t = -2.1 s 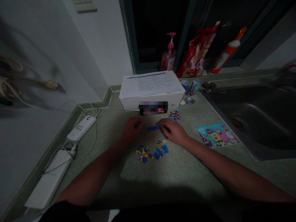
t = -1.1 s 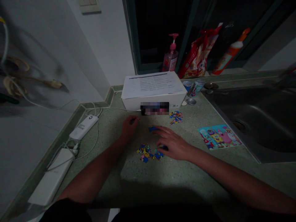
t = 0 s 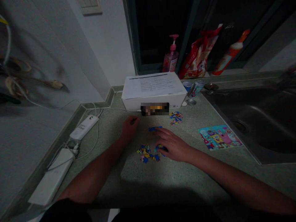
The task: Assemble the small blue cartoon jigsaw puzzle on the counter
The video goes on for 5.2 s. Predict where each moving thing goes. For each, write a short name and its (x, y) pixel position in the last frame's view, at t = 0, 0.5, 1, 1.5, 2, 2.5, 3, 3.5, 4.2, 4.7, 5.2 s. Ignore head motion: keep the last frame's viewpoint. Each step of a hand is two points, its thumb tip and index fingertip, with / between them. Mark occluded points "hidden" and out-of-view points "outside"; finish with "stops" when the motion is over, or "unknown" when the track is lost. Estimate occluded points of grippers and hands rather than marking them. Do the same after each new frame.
small blue jigsaw piece: (160, 143) (160, 143) (160, 143) (160, 143) (160, 143) hidden hidden hidden (156, 132) (150, 127) (149, 128)
left hand: (139, 119)/(139, 120) (138, 119)/(138, 120) (139, 119)/(139, 120) (139, 119)/(139, 121) (147, 128)/(148, 129) (159, 144)/(162, 142) (157, 141)/(162, 139) (157, 142)/(164, 140) (153, 136)/(155, 131) (148, 129)/(148, 124) (146, 129)/(147, 123)
right hand: (159, 149)/(156, 148) (162, 145)/(160, 145) (164, 157)/(160, 152) (163, 156)/(160, 154) (160, 144)/(160, 144) (161, 140)/(159, 137) (161, 138)/(159, 134) (161, 139)/(158, 134) (162, 135)/(160, 131) (167, 130)/(162, 126) (166, 131)/(161, 127)

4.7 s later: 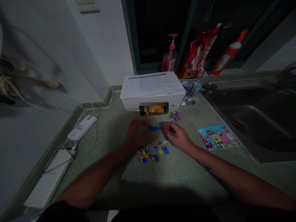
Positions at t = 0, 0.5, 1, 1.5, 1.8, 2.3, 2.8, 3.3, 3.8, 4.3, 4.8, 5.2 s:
left hand: (147, 129)/(147, 124) (145, 129)/(146, 123) (144, 131)/(147, 124) (144, 132)/(147, 124) (144, 132)/(147, 125) (144, 132)/(149, 126) (134, 123)/(134, 118) (133, 122)/(133, 116) (133, 122)/(133, 116) (133, 122)/(133, 116) (133, 122)/(134, 117) (135, 124)/(136, 118)
right hand: (166, 130)/(161, 126) (165, 131)/(160, 127) (164, 131)/(160, 128) (164, 131)/(160, 128) (164, 131)/(160, 128) (164, 131)/(160, 128) (164, 131)/(160, 127) (165, 131)/(160, 127) (161, 137)/(158, 136) (157, 151)/(155, 148) stops

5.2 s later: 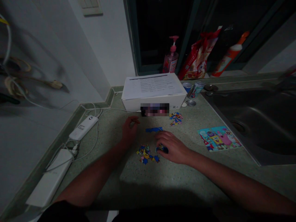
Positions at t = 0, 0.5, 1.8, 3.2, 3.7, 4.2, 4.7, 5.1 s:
light blue patterned jigsaw piece: (157, 148) (157, 145) (157, 137) (159, 138) (160, 138) (159, 138) (147, 127) (146, 130)
left hand: (136, 124)/(137, 118) (141, 128)/(146, 127) (156, 140)/(158, 133) (157, 142)/(160, 141) (156, 141)/(159, 141) (155, 140)/(157, 140) (145, 129)/(146, 126) (143, 131)/(145, 128)
right hand: (158, 150)/(157, 148) (160, 144)/(159, 145) (161, 136)/(161, 134) (160, 140)/(161, 140) (160, 138)/(162, 140) (161, 138)/(160, 138) (166, 129)/(164, 129) (167, 127)/(164, 127)

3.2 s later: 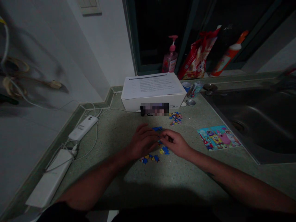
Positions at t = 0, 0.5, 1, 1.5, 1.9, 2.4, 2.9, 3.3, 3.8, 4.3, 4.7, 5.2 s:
light blue patterned jigsaw piece: (159, 138) (159, 138) (158, 137) (147, 127) (146, 130) (146, 130) (146, 131) (146, 131) hidden hidden hidden hidden
left hand: (157, 142)/(159, 140) (156, 140)/(158, 141) (155, 140)/(157, 139) (145, 129)/(146, 125) (143, 131)/(144, 128) (144, 134)/(146, 131) stops
right hand: (159, 139)/(160, 140) (160, 138)/(161, 140) (160, 138)/(160, 138) (165, 128)/(163, 129) (166, 127)/(163, 127) stops

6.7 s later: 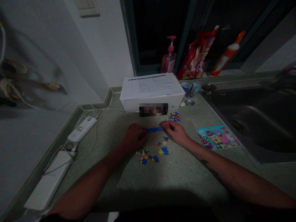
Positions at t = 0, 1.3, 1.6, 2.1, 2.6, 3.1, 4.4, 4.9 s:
left hand: (146, 136)/(147, 134) (144, 137)/(147, 128) (144, 136)/(147, 128) (144, 137)/(147, 129) (144, 137)/(147, 128) (145, 136)/(147, 128) (144, 136)/(147, 128) (141, 131)/(143, 126)

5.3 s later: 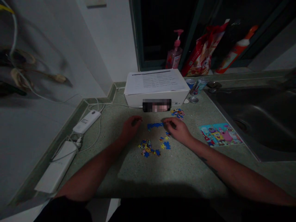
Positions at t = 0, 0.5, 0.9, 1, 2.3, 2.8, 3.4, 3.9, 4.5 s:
left hand: (140, 121)/(141, 119) (140, 121)/(141, 119) (140, 121)/(141, 119) (140, 121)/(141, 120) (140, 122)/(142, 120) (143, 127)/(145, 125) (139, 146)/(141, 146) (139, 149)/(140, 151) (146, 134)/(146, 137)
right hand: (166, 124)/(162, 122) (163, 131)/(159, 132) (154, 150)/(148, 146) (150, 161)/(143, 153) (152, 155)/(148, 150) (155, 154)/(152, 153) (159, 148)/(157, 148) (167, 133)/(164, 134) (171, 131)/(169, 131)

